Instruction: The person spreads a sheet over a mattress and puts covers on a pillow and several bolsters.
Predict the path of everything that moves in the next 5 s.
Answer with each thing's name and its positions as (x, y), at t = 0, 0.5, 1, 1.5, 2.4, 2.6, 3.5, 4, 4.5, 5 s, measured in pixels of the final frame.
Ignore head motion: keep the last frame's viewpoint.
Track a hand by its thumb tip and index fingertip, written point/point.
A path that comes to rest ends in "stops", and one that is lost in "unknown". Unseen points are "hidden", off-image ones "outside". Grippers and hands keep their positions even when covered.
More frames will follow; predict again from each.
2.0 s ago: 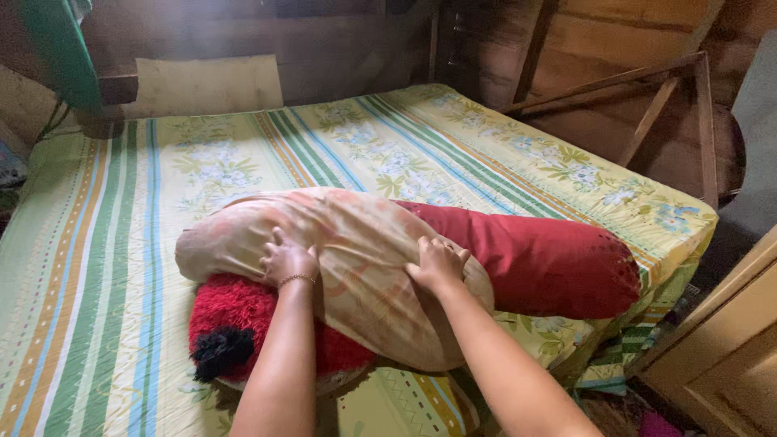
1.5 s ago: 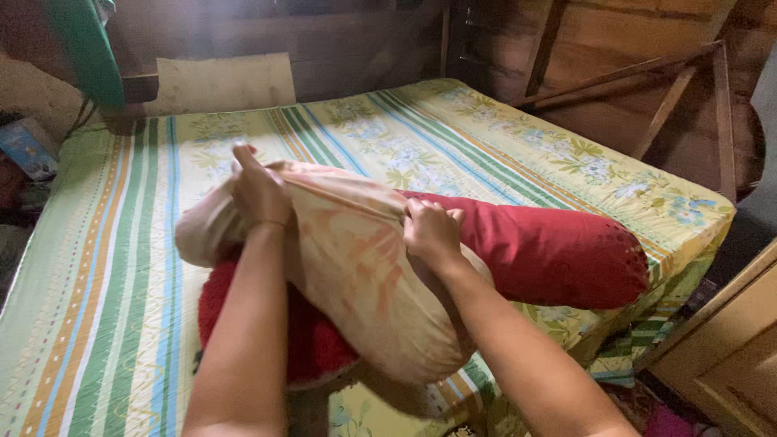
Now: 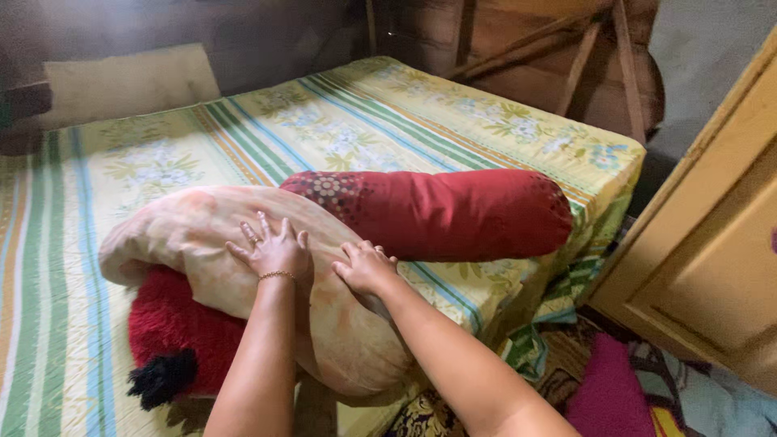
left hand: (303, 233)/(286, 221) (386, 254)/(372, 242) (459, 281)/(445, 264) (564, 335)/(553, 310) outside/(698, 423) outside outside outside outside outside
right hand: (334, 268)/(344, 246) (401, 272)/(412, 254) (474, 288)/(484, 275) (588, 344)/(600, 333) outside outside outside outside outside outside

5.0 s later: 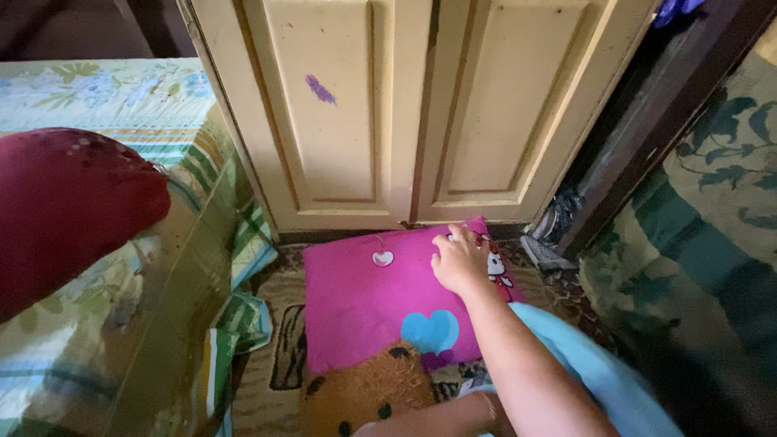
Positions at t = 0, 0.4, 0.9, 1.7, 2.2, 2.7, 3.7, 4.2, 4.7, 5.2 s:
light blue pillow with yellow lettering: (583, 382) (567, 373) (567, 373) (567, 373) (567, 373) (567, 373) (567, 373) (567, 373) (567, 373) hidden
pink Hello Kitty pillow: (401, 297) (401, 297) (406, 293) (408, 300) (406, 312) (398, 330) (382, 316) (383, 319) (365, 328) (335, 323)
left hand: (477, 356)/(477, 334) (402, 333)/(403, 309) (358, 327)/(335, 317) (337, 334)/(328, 338) (349, 309)/(337, 308) (321, 315)/(308, 312) (359, 357)/(339, 324) (340, 325)/(341, 318) (330, 300)/(327, 299) (309, 277)/(306, 275)
right hand: (436, 259)/(436, 243) (435, 288)/(435, 272) (412, 301)/(410, 283) (404, 303)/(403, 285) (392, 305)/(389, 285) (387, 311)/(384, 289) (409, 338)/(404, 309) (412, 341)/(403, 309) (401, 321)/(399, 314) (388, 301)/(389, 291)

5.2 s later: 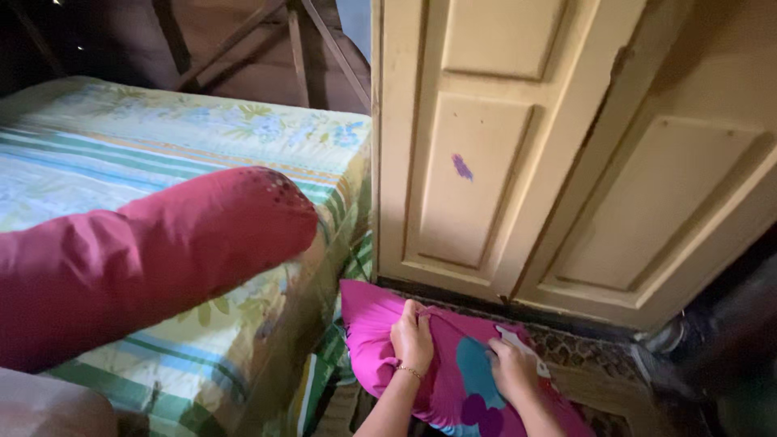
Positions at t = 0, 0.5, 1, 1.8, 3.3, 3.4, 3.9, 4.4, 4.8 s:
pink Hello Kitty pillow: (452, 367) (430, 333) (405, 302) (264, 300) outside outside outside outside outside
left hand: (423, 314)/(420, 311) (408, 263)/(403, 264) (379, 212)/(371, 213) outside outside outside outside outside outside
right hand: (488, 354)/(489, 343) (479, 302)/(480, 298) (482, 271)/(477, 259) (229, 161)/(233, 160) outside outside outside outside outside

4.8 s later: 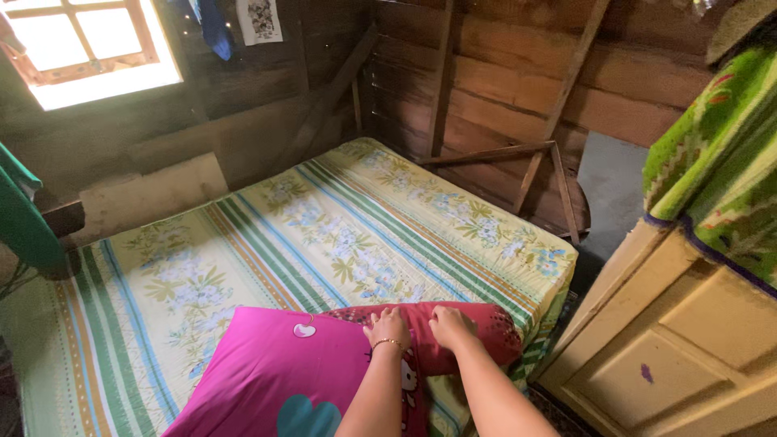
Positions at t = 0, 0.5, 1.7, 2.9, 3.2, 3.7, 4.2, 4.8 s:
left hand: (402, 325)/(397, 309) (414, 306)/(413, 297) (473, 311)/(464, 304) (411, 404)/(386, 390) (369, 383)/(346, 373) (328, 362)/(304, 351) (315, 348)/(290, 352) (332, 399)/(316, 406)
right hand: (431, 321)/(435, 316) (446, 306)/(451, 299) (506, 310)/(504, 301) (427, 377)/(421, 363) (389, 360)/(383, 347) (344, 336)/(342, 324) (320, 344)/(310, 332) (331, 367)/(316, 358)

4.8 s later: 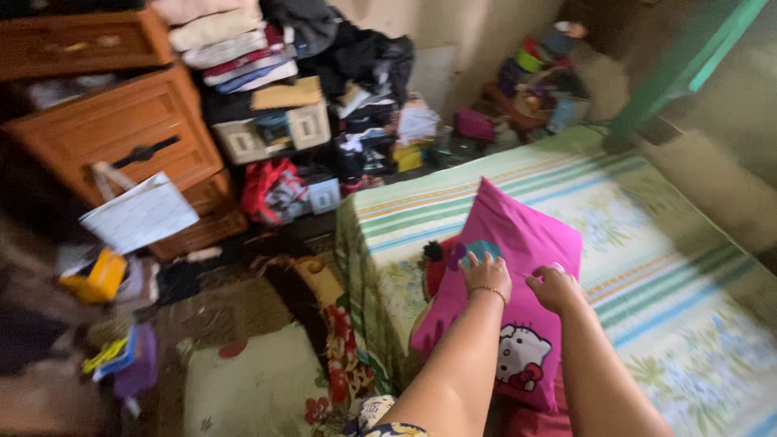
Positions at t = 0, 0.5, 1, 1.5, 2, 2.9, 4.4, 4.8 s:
left hand: (503, 267)/(500, 261) (441, 288)/(437, 274) (330, 281)/(331, 274) (238, 308)/(234, 291) (229, 322)/(220, 303) (144, 365)/(141, 356) (213, 403)/(213, 391) (214, 399)/(212, 390)
right hand: (529, 281)/(537, 274) (469, 291)/(476, 283) (370, 286)/(378, 276) (295, 297)/(301, 284) (276, 299)/(285, 292) (220, 340)/(231, 325) (252, 380)/(258, 370) (254, 379)/(260, 369)

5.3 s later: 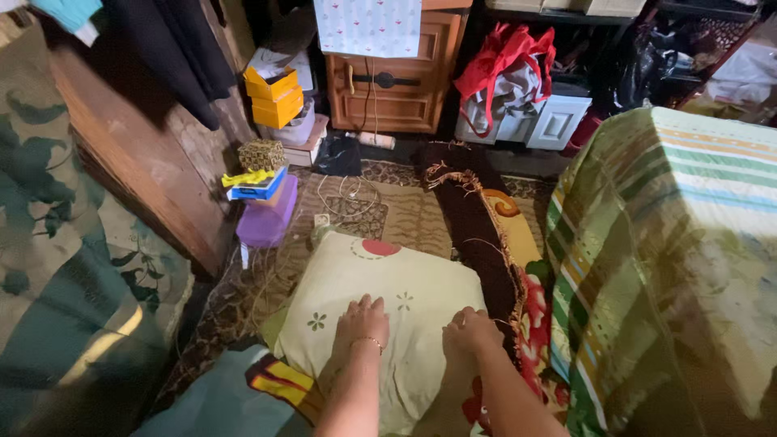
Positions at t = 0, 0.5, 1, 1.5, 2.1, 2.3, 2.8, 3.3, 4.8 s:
pale green floral ruffled pillow: (391, 334) (388, 328) (385, 321) (385, 332) (406, 347) (412, 337) (439, 302) (541, 283) outside
left hand: (387, 316)/(380, 304) (363, 320)/(346, 295) (352, 327)/(350, 322) (353, 313)/(353, 315) (365, 278)/(362, 279) (387, 248)/(381, 249) (423, 191)/(417, 195) (515, 152)/(503, 151) (733, 56)/(690, 66)
right hand: (451, 326)/(465, 315) (443, 339)/(460, 336) (451, 329)/(456, 329) (459, 324)/(459, 321) (469, 310)/(476, 312) (484, 295)/(492, 297) (528, 255)/(538, 254) (646, 233)/(650, 231) outside

